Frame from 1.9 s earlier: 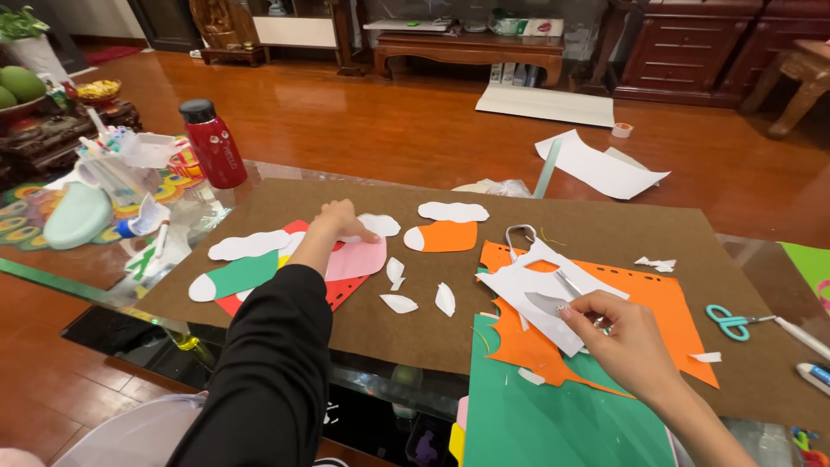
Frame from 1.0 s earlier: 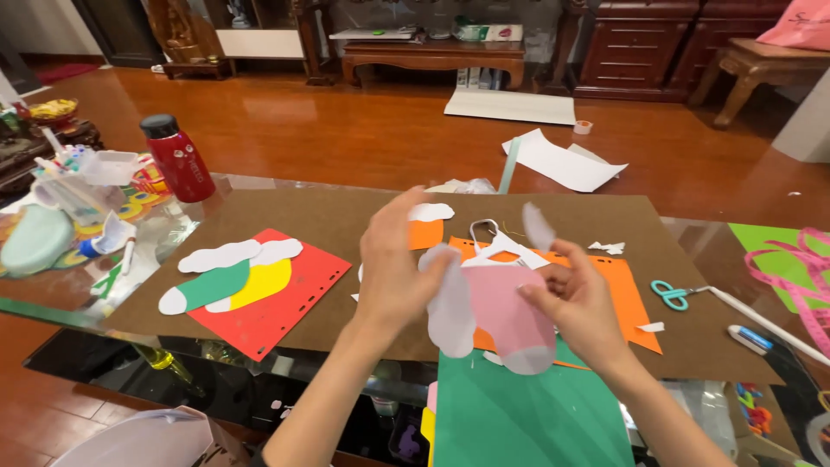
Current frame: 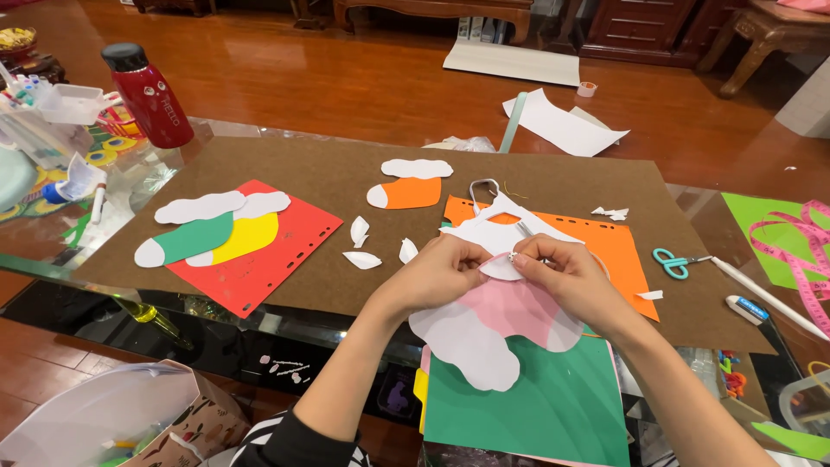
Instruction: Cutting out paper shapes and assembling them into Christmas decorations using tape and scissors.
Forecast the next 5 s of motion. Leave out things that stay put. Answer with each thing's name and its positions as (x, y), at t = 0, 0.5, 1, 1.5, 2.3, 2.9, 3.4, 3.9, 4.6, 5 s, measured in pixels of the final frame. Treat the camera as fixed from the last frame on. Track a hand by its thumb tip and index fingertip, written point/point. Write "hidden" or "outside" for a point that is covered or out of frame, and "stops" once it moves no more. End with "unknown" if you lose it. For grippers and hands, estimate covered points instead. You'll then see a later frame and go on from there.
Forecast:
pink paper stocking: (508, 309) (508, 312) (509, 313) (510, 314) (517, 307) (517, 323) (500, 323) (497, 243) (416, 200) (298, 199)
white paper heel piece: (502, 267) (500, 269) (501, 271) (502, 270) (520, 264) (513, 280) (507, 286) (538, 228) (446, 211) (324, 204)
left hand: (481, 279)/(494, 277) (482, 287)/(492, 286) (483, 288)/(493, 288) (481, 287)/(491, 292) (494, 261)/(498, 277) (491, 273)/(493, 290) (487, 280)/(478, 292) (436, 207)/(397, 184) (379, 211)/(382, 207) (280, 198)/(274, 202)
right hand: (517, 265)/(523, 283) (517, 267)/(517, 283) (512, 267)/(518, 283) (512, 266)/(518, 282) (545, 255)/(551, 286) (518, 274)/(521, 290) (515, 281)/(527, 302) (541, 252)/(539, 253) (572, 213)/(534, 250) (566, 227)/(539, 265)

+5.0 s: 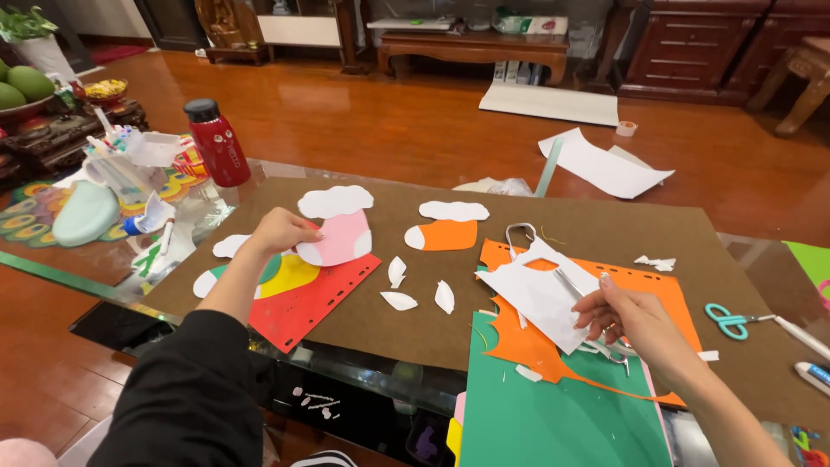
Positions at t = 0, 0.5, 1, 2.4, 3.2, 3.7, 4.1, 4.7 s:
white paper heel piece: (445, 297) (441, 290) (533, 314) (544, 308) (540, 298) (544, 298) (547, 300) (554, 308)
left hand: (323, 236)/(317, 239) (456, 308)/(437, 281) (539, 341)/(520, 329) (539, 297)/(545, 310) (537, 293)/(533, 318) (541, 298)/(534, 322) (541, 301)/(536, 323) (538, 304)/(532, 325)
right hand: (604, 278)/(576, 315) (554, 304)/(552, 325) (537, 303)/(535, 305) (551, 310)/(544, 305) (554, 314)/(542, 317) (558, 314)/(546, 320) (559, 319)/(547, 323) (567, 314)/(556, 318)

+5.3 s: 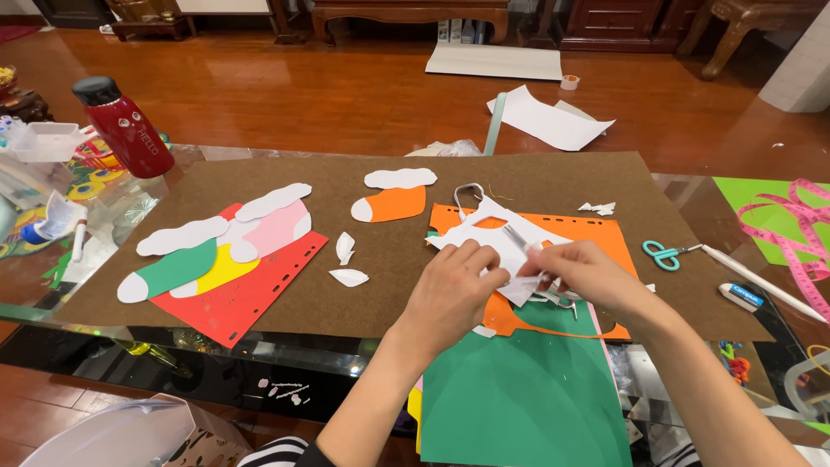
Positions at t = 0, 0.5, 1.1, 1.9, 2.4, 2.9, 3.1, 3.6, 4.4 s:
white paper heel piece: (519, 288) (513, 296) (503, 248) (502, 237) (538, 224) (528, 249) (526, 254) (513, 266) (502, 301)
orange paper stocking: (397, 201) (397, 201) (397, 201) (397, 201) (397, 201) (403, 194) (396, 161) (478, 299) (534, 354)
left hand: (485, 273)/(494, 284) (498, 288)/(503, 284) (485, 255)/(487, 254) (486, 254)/(486, 250) (439, 197)/(428, 181) (414, 193)/(398, 173) (394, 148)/(389, 142) (434, 296)/(411, 260) (472, 294)/(469, 277)
right hand: (536, 258)/(527, 285) (518, 297)/(522, 303) (520, 255)/(521, 248) (511, 251)/(506, 254) (542, 238)/(544, 240) (537, 256)/(541, 265) (534, 261)/(544, 267) (525, 269)/(519, 265) (509, 297)/(508, 303)

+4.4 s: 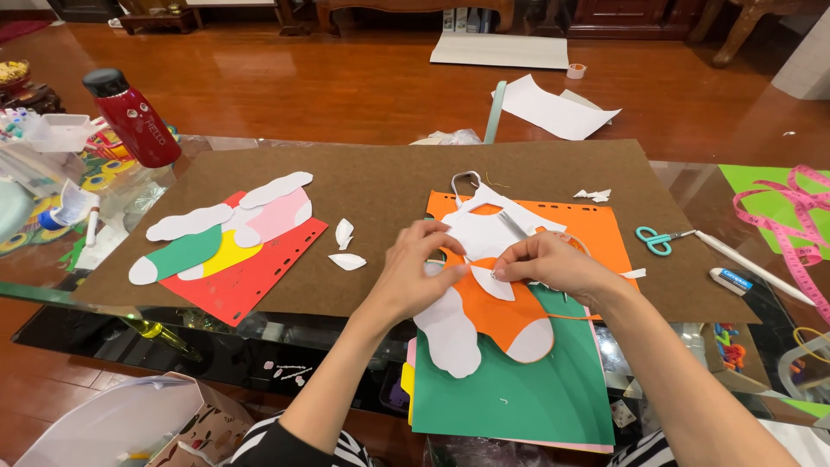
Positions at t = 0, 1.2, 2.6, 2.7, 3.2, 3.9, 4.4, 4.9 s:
white paper heel piece: (493, 282) (489, 258) (489, 261) (488, 263) (486, 260) (509, 227) (512, 231) (390, 176)
orange paper stocking: (495, 309) (495, 293) (501, 297) (502, 299) (501, 294) (498, 268) (470, 222) (362, 175)
left hand: (463, 274)/(461, 258) (474, 281)/(476, 262) (476, 266)/(481, 266) (471, 268)/(476, 272) (466, 266)/(469, 272) (448, 234)/(435, 226) (461, 258)/(454, 262) (348, 180)/(329, 191)
right hand: (500, 278)/(499, 284) (506, 257)/(508, 267) (505, 259)/(509, 265) (504, 260)/(508, 265) (501, 254)/(500, 251) (511, 227)/(503, 238) (508, 228)/(501, 240) (524, 232)/(506, 248)

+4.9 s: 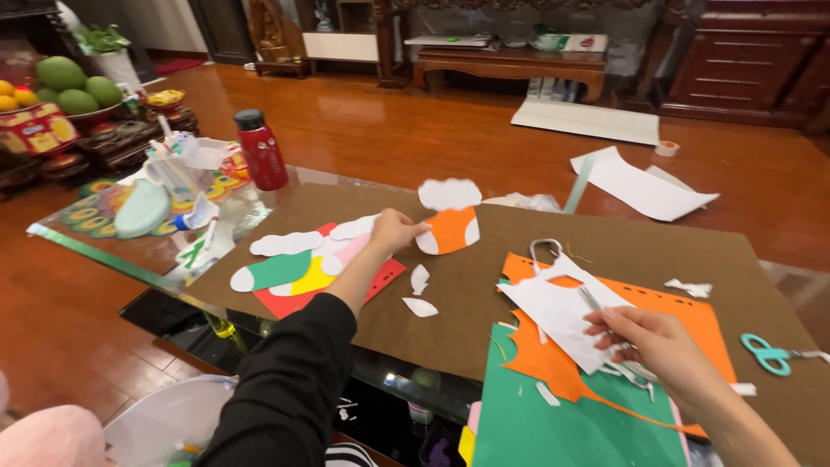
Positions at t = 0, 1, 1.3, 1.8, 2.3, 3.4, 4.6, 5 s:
pink paper stocking: (351, 246) (360, 248) (373, 248) (533, 276) (557, 266) (583, 273) (541, 308) (541, 308)
white paper heel piece: (387, 252) (385, 252) (399, 253) (575, 273) (597, 250) (631, 280) hidden hidden
thin tape roll: hidden hidden hidden (648, 346) (648, 346) hidden (663, 317) (673, 324)
small piece of tape: hidden hidden hidden hidden hidden hidden (612, 331) (548, 288)
left hand: (430, 227)/(411, 235) (344, 268)/(320, 256) (349, 254)/(324, 253) (482, 283)/(480, 307) (504, 306)/(513, 325) (530, 334)/(532, 335) (605, 335)/(604, 343) (547, 288)/(551, 290)
right hand: (609, 312)/(586, 324) (597, 322)/(577, 335) (596, 323)/(577, 336) (565, 316)/(532, 322) (566, 333)/(557, 352) (570, 358)/(566, 341) (634, 339)/(645, 347) (661, 342)/(665, 347)

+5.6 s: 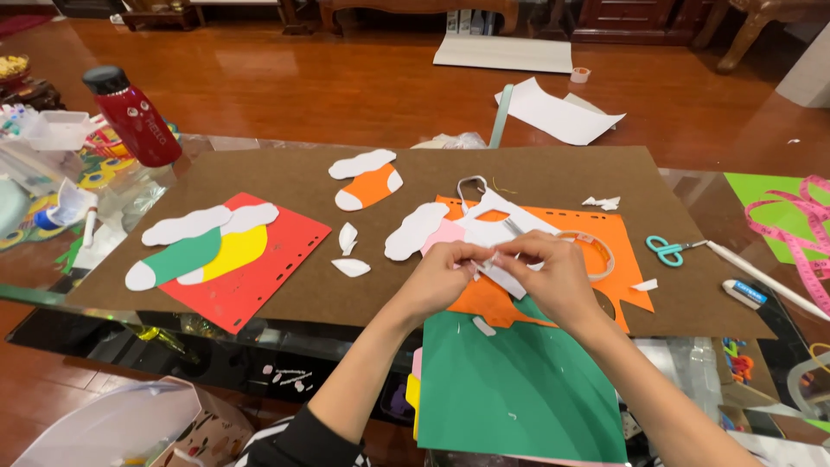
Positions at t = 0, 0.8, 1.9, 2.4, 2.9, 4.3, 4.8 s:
pink paper stocking: (445, 236) (449, 252) (441, 257) (481, 289) (456, 274) (492, 301) (510, 305)
small piece of tape: (488, 258) (517, 248) (503, 229) (461, 251) (464, 252) (471, 252) (482, 248)
left hand: (474, 269)/(493, 253) (471, 276)/(444, 281) (417, 227)/(417, 219) (453, 257)/(464, 240) (453, 260)/(472, 242) (462, 251)/(470, 239) (481, 258)/(475, 250)
right hand: (495, 263)/(496, 249) (521, 247)/(516, 255) (510, 240)/(507, 238) (476, 252)/(478, 261) (475, 256)/(480, 264) (482, 258)/(482, 255) (494, 250)/(494, 260)

